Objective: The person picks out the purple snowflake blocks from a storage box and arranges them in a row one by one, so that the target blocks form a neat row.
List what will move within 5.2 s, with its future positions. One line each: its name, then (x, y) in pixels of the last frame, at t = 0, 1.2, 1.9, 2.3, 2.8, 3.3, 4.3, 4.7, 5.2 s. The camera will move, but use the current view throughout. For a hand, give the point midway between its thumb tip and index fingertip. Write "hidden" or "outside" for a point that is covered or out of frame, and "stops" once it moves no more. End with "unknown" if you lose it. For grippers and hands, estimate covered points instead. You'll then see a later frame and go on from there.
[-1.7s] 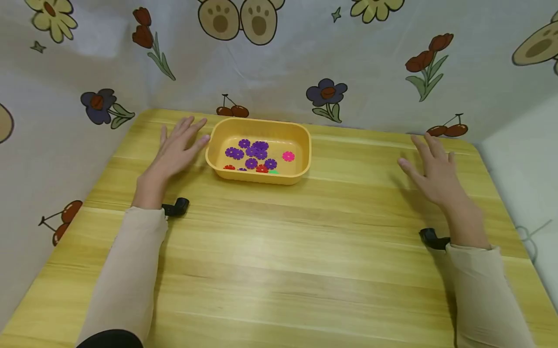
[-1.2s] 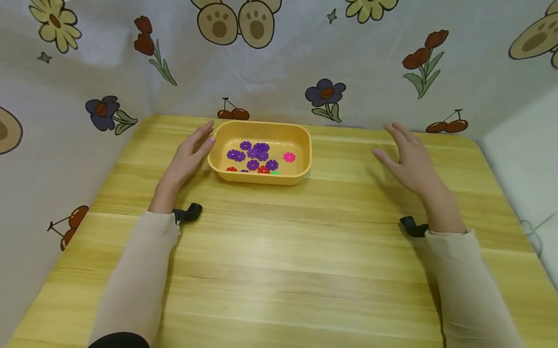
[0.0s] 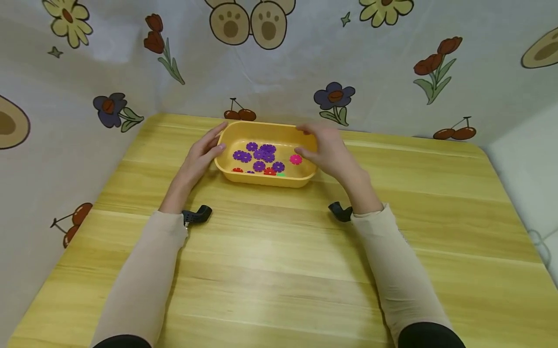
purple snowflake block: (278, 166) (277, 165) (278, 158) (284, 145) (310, 132) (335, 132) (334, 152) stops
right hand: (299, 140) (275, 165) (276, 159) (283, 146) (309, 131) (337, 130) (332, 134) (307, 132) (270, 149)

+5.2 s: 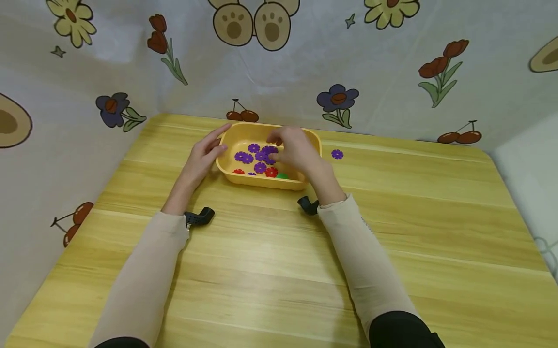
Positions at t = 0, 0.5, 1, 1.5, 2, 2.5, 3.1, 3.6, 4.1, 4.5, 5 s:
purple snowflake block: (269, 159) (269, 159) (271, 157) (273, 154) (278, 149) (299, 145) (344, 144) (352, 155) stops
right hand: (272, 151) (269, 159) (270, 158) (270, 154) (276, 150) (299, 145) (344, 142) (354, 153) (332, 137) (298, 136) (271, 147)

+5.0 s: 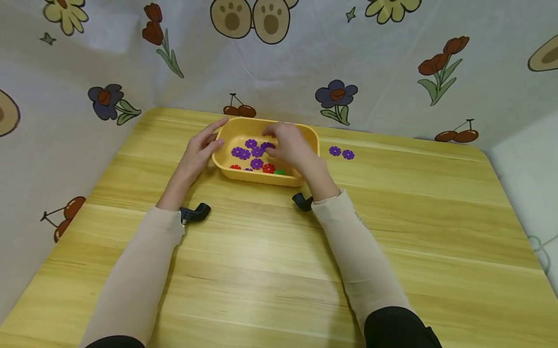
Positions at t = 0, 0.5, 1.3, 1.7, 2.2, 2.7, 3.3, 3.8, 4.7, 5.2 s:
purple snowflake block: (266, 147) (268, 148) (271, 146) (271, 142) (292, 138) (311, 135) (347, 139) (365, 150) (364, 153) (363, 155)
right hand: (268, 143) (265, 152) (270, 147) (271, 144) (293, 138) (313, 135) (349, 138) (367, 151) (346, 136) (307, 130)

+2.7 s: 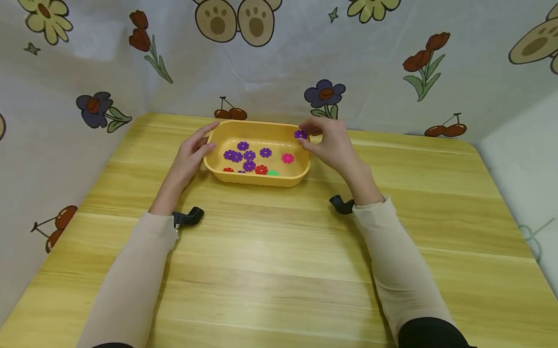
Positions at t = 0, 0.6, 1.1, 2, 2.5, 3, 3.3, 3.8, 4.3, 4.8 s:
purple snowflake block: (300, 134) (336, 138) (355, 148) (353, 151) stops
right hand: (302, 134) (338, 137) (357, 149) (335, 134) (297, 130) (261, 143) (248, 157) (246, 166) stops

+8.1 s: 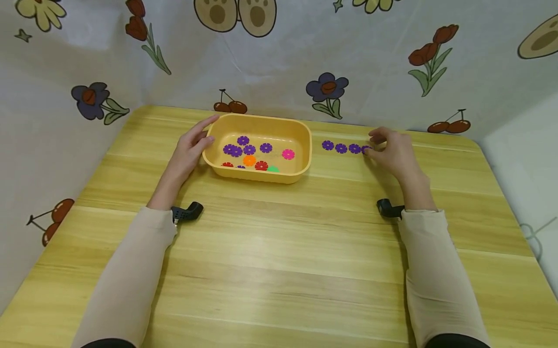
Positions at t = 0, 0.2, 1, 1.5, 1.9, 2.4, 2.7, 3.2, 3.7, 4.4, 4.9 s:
purple snowflake block: (266, 148) (266, 148) (266, 148) (266, 148) (266, 148) (265, 148) (265, 148) (265, 144) (271, 139) (296, 133) (324, 132)
right hand: (372, 143) (370, 141) (328, 126) (284, 120) (265, 135) (262, 148) (263, 146) (263, 141) (269, 136) (295, 131) (323, 130)

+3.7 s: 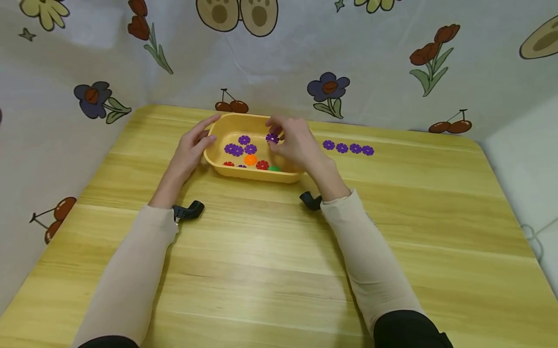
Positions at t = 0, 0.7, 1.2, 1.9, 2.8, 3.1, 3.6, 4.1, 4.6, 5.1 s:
purple snowflake block: (272, 138) (297, 133) (325, 132) (367, 141) (382, 150) stops
right hand: (270, 135) (296, 130) (324, 129) (369, 137) (387, 145) (382, 139) (355, 129) (321, 124) (281, 132) (250, 137)

